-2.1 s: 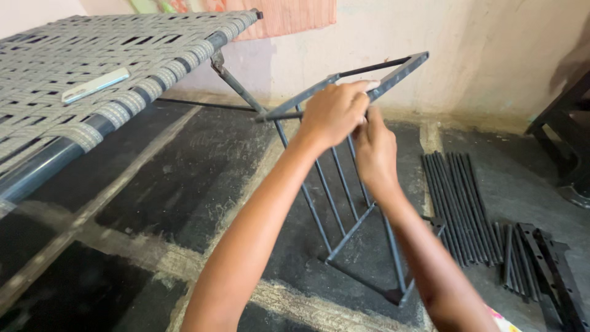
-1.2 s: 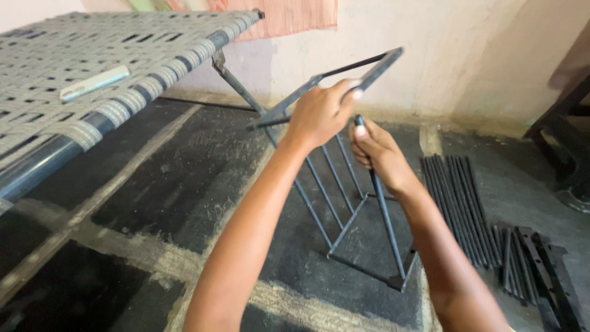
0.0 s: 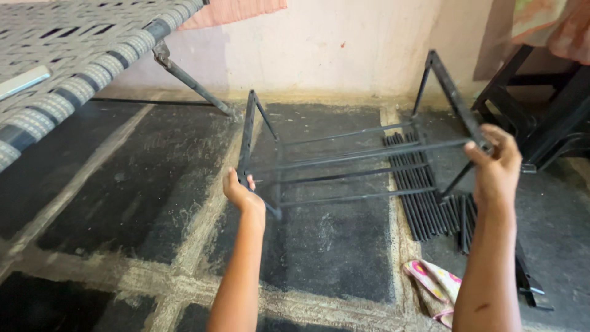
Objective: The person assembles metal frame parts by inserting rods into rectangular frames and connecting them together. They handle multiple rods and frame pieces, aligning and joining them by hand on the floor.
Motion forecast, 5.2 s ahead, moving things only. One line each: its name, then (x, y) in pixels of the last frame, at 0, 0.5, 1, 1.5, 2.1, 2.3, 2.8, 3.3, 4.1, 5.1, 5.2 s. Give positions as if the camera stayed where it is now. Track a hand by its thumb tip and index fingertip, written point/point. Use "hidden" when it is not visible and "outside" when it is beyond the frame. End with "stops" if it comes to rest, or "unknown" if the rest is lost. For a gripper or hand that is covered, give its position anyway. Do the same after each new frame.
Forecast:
black rack frame with rods: (355, 166) (370, 176) (359, 183) (358, 181) (346, 175) (350, 173) (357, 173) (333, 160) stops
black rectangular end frame: (444, 124) (445, 101) (394, 90) (389, 92) (385, 90) (383, 90) (386, 84) (310, 94) (286, 100) stops
long black rod: (360, 157) (347, 163) (305, 190) (306, 187) (314, 189) (311, 195) (302, 190) (299, 187) (309, 143) (395, 187) (386, 185)
left hand: (229, 170)/(234, 170) (277, 171)/(273, 168) (360, 123)/(355, 108) (359, 125)/(354, 119) (362, 123)/(365, 120) (376, 128)/(372, 153) (355, 128)/(349, 126) (284, 100)/(297, 101) (244, 90)/(258, 87) (405, 241)/(399, 241) (403, 242)/(398, 239)
right hand: (466, 146)/(483, 126) (416, 126)/(440, 79) (378, 133)/(375, 87) (368, 135)/(364, 96) (377, 128)/(373, 94) (383, 120)/(379, 88) (361, 118)/(356, 85) (303, 163)/(294, 128) (360, 190)/(362, 181) (416, 222)/(428, 206) (421, 229)/(434, 212)

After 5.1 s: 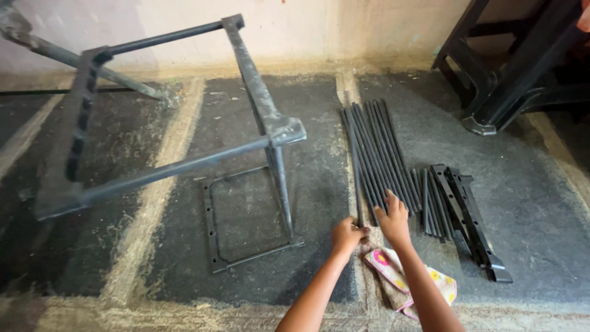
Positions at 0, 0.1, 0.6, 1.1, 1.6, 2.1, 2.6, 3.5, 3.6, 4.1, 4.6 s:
black rack frame with rods: (275, 175) (275, 175) (275, 175) (275, 175) (275, 175) (275, 175) (256, 167) (237, 227) (238, 228) (258, 228) (271, 200)
black rectangular end frame: (166, 111) (166, 111) (166, 111) (166, 111) (166, 111) (166, 111) (173, 111) (45, 153) (50, 150) (110, 114) (172, 89)
long black rod: hidden hidden hidden hidden hidden hidden hidden (278, 271) (275, 269) (262, 258) (266, 207)
left hand: (368, 228)/(363, 228) (366, 228)/(362, 225) (372, 221)/(354, 209) (373, 220)/(364, 219) (375, 231)/(366, 216) (323, 187)/(314, 181) (279, 168)/(251, 145) (194, 157)/(169, 109) (185, 148)/(172, 112) (165, 136)/(175, 111) (265, 190)/(252, 158)
right hand: (377, 208)/(389, 189) (383, 215)/(395, 195) (386, 228)/(393, 211) (387, 222)/(387, 211) (391, 223)/(391, 213) (371, 183)/(376, 172) (287, 131)/(283, 108) (199, 140)/(205, 176) (190, 141)/(208, 178) (215, 154)/(224, 160) (254, 134)/(251, 137)

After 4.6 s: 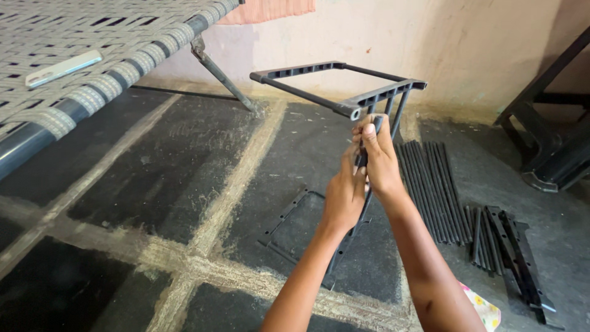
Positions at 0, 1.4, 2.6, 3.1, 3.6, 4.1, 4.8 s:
black rack frame with rods: (360, 180) (383, 160) (307, 182) (312, 200) (311, 196) (305, 195) (330, 187)
black rectangular end frame: (338, 86) (432, 67) (371, 179) (384, 216) (382, 216) (373, 210) (381, 210)
long black rod: (360, 180) (401, 140) (330, 154) (375, 182) (378, 187) (379, 197) (384, 189)
long black rod: hidden hidden (316, 177) (355, 204) (349, 192) (350, 193) hidden
long black rod: hidden hidden (312, 200) (326, 217) (330, 215) (323, 212) (345, 207)
left hand: (361, 169)/(353, 146) (328, 218)/(310, 205) (275, 135)/(282, 122) (332, 143)/(337, 103) (341, 136)/(353, 108) (332, 125)/(334, 97) (347, 134)/(349, 108)
right hand: (369, 125)/(363, 128) (384, 150)/(384, 148) (367, 166)/(371, 189) (340, 139)/(343, 129) (356, 134)/(355, 124) (375, 127)/(373, 146) (346, 142)/(365, 143)

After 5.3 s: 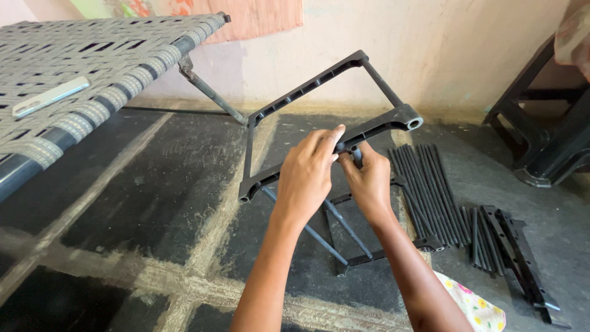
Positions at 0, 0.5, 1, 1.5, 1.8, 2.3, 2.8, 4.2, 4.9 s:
black rack frame with rods: (327, 203) (330, 200) (329, 164) (351, 170) (350, 180) (353, 191) (355, 199) (332, 198) (332, 198)
black rectangular end frame: (380, 224) (376, 225) (397, 124) (442, 97) (435, 107) (370, 113) (377, 117) (318, 115) (318, 115)
long black rod: (376, 207) (389, 228) (416, 210) (477, 210) (492, 173) (483, 221) (465, 195) (381, 172) (423, 172)
long black rod: hidden (367, 181) (329, 137) (342, 139) (336, 150) (304, 193) (306, 200) (306, 189) (421, 198)
long black rod: (343, 223) (342, 220) (334, 166) (361, 167) (350, 184) (344, 199) (351, 207) hidden (310, 198)
left hand: (331, 155)/(340, 126) (331, 148)/(328, 128) (241, 165)/(231, 148) (229, 198)/(223, 193) (254, 212)/(243, 211) (338, 155)/(326, 140) (355, 157)/(352, 156) (315, 156)/(308, 153) (441, 205)/(434, 187)
right hand: (343, 153)/(347, 149) (350, 162)/(359, 159) (435, 146)/(442, 141) (460, 134)/(477, 127) (439, 137)/(454, 129) (384, 167)/(403, 148) (360, 169)/(374, 148) (390, 160)/(386, 150) (465, 176)/(436, 191)

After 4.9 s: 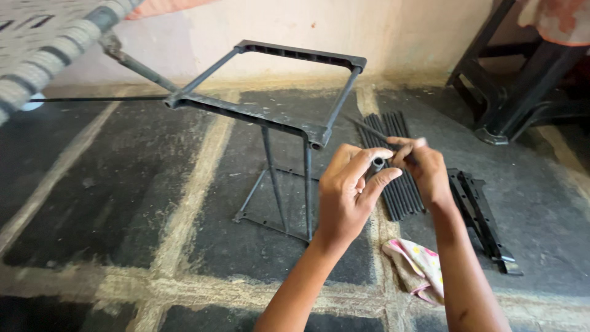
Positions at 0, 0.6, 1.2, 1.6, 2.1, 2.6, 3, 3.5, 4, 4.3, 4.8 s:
long black rod: (383, 138) (371, 167) (364, 157) (370, 160) (369, 160) (368, 158) (367, 158) (366, 159) (369, 160) (369, 160) hidden
long black rod: (376, 168) (367, 164) (359, 154) (365, 159) (364, 160) (365, 155) (363, 157) (363, 159) (364, 162) (364, 162) hidden
left hand: (396, 173)/(388, 155) (374, 217)/(383, 209) (374, 222)/(378, 197) (376, 225)/(379, 203) (381, 224)/(380, 198) (376, 220)/(380, 195) (378, 220)/(375, 194) (380, 221)/(376, 196) (377, 235)/(372, 207) (373, 227)/(367, 207) (286, 155)/(270, 147)
right hand: (422, 139)/(396, 156) (391, 228)/(383, 207) (382, 219)/(383, 198) (389, 222)/(388, 197) (391, 225)/(390, 197) (384, 217)/(385, 198) (387, 221)/(391, 196) (389, 221)/(392, 199) (392, 218)/(391, 200) (386, 216)/(387, 197) (352, 109)/(346, 93)

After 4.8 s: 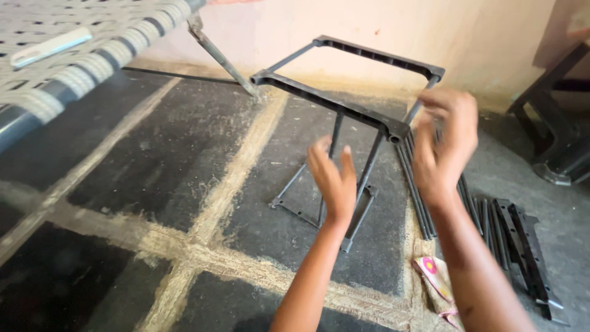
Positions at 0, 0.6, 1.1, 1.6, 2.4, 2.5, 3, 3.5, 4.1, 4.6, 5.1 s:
black rack frame with rods: (350, 152) (369, 171) (372, 168) (378, 171) (353, 163) (351, 162) (356, 162) (257, 154) (262, 153) (279, 145) (293, 136)
black rectangular end frame: (350, 83) (368, 84) (374, 84) (396, 81) (335, 81) (331, 80) (426, 49) (468, 160) stops
long black rod: (330, 161) (345, 180) (351, 181) (360, 175) (340, 164) (336, 164) (365, 135) (376, 126) (373, 118) (381, 117) (410, 120)
left hand: (346, 150)/(332, 139) (382, 130)/(371, 125) (405, 130)/(392, 123) (400, 142)/(392, 149) (343, 176)/(337, 165) (342, 183)/(334, 172) (314, 199)/(291, 193) (264, 174)/(245, 152) (275, 166)/(254, 148) (301, 161)/(285, 146) (306, 163)/(307, 150)
right hand: (428, 112)/(424, 96) (397, 135)/(391, 115) (412, 138)/(406, 117) (424, 121)/(423, 103) (364, 162)/(365, 153) (357, 167)/(355, 167) (406, 142)/(399, 148) (418, 134)/(408, 139) (387, 142)/(377, 144) (369, 133)/(371, 127) (317, 164)/(317, 156)

